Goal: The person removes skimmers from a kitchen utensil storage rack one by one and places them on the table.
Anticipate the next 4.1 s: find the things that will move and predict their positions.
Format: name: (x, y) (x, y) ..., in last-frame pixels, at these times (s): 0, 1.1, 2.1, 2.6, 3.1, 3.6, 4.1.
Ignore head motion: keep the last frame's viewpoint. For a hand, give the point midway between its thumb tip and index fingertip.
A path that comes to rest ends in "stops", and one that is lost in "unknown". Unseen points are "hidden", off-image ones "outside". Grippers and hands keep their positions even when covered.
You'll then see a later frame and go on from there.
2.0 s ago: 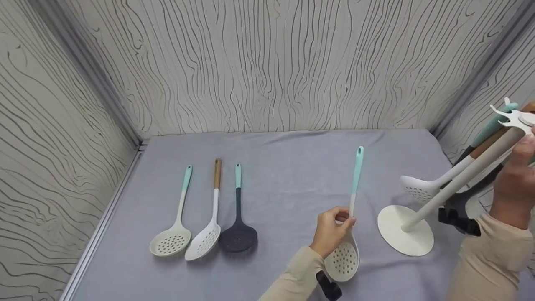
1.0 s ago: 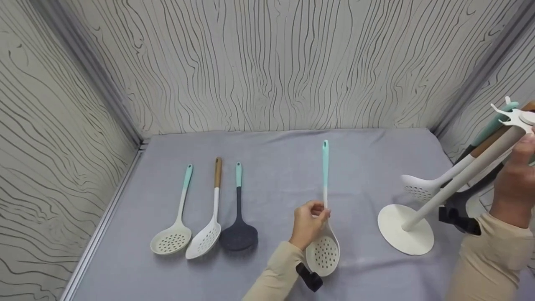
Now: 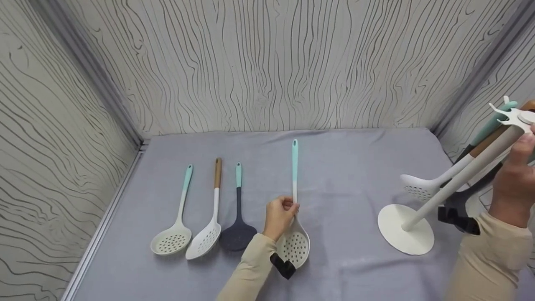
cream skimmer with teal handle: (295, 207) (277, 209) (266, 211) stops
left hand: (303, 210) (286, 212) (273, 217) (271, 214) (272, 213) (277, 212) (296, 222)

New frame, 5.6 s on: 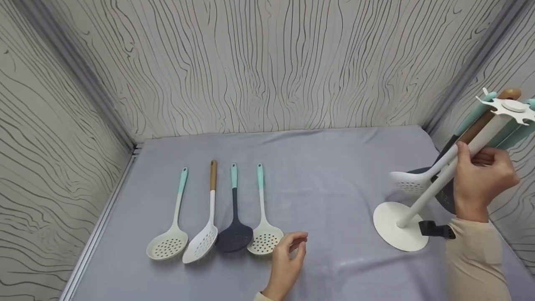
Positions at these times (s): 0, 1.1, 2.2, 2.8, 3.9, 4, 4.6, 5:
dark gray skimmer with teal handle: (483, 154) (483, 154) (483, 154) (483, 154) (483, 154) (483, 154) (434, 167) (434, 167)
left hand: (313, 246) (322, 253) (363, 237) (371, 226) (402, 203) (405, 202) (413, 187) (424, 183)

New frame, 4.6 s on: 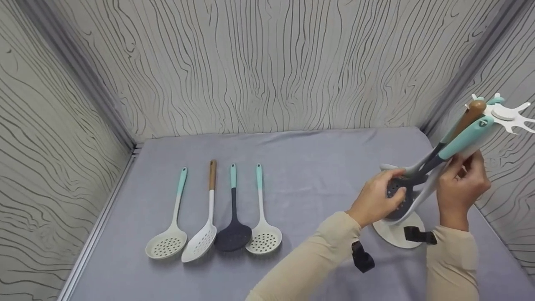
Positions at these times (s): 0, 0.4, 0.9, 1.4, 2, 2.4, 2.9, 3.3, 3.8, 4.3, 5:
dark gray skimmer with teal handle: (429, 166) (429, 166) (427, 168) (424, 169) (422, 176) (419, 174) (411, 173) (393, 176) (379, 179) (350, 183) (329, 188)
left hand: (410, 187) (421, 183) (427, 181) (426, 183) (426, 190) (424, 187) (416, 185) (402, 189) (387, 191) (360, 192) (339, 193)

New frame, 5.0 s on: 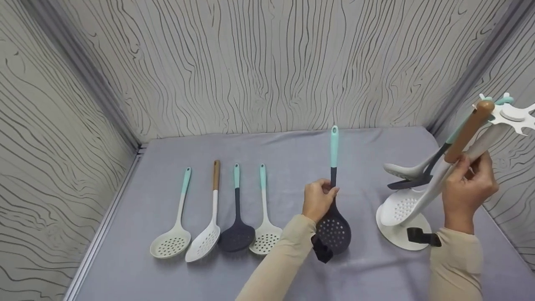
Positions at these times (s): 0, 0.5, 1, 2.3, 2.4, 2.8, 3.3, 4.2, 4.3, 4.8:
dark gray skimmer with teal handle: (333, 189) (320, 193) (312, 192) (299, 200) (298, 201) (297, 203) stops
left hand: (343, 194) (330, 197) (321, 196) (306, 202) (305, 203) (302, 202) (298, 201) unknown

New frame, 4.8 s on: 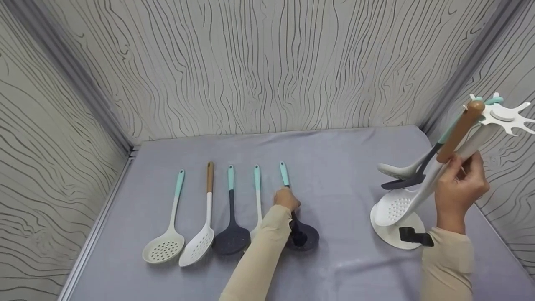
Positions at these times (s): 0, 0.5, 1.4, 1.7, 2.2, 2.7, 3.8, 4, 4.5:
left hand: (301, 208) (304, 208) (313, 213) (318, 214) (334, 218) (355, 222) (398, 219) (401, 217) (412, 207)

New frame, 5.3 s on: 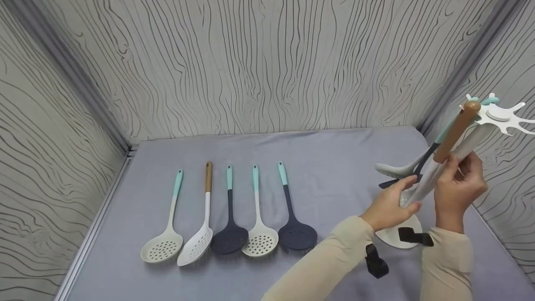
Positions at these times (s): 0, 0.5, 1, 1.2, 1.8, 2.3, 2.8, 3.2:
white skimmer with wooden handle: (433, 170) (433, 170) (432, 171) (431, 172) (426, 176) (427, 178) (421, 172) (407, 174)
left hand: (424, 197) (426, 197) (425, 198) (423, 200) (418, 206) (419, 209) (418, 203) (409, 202)

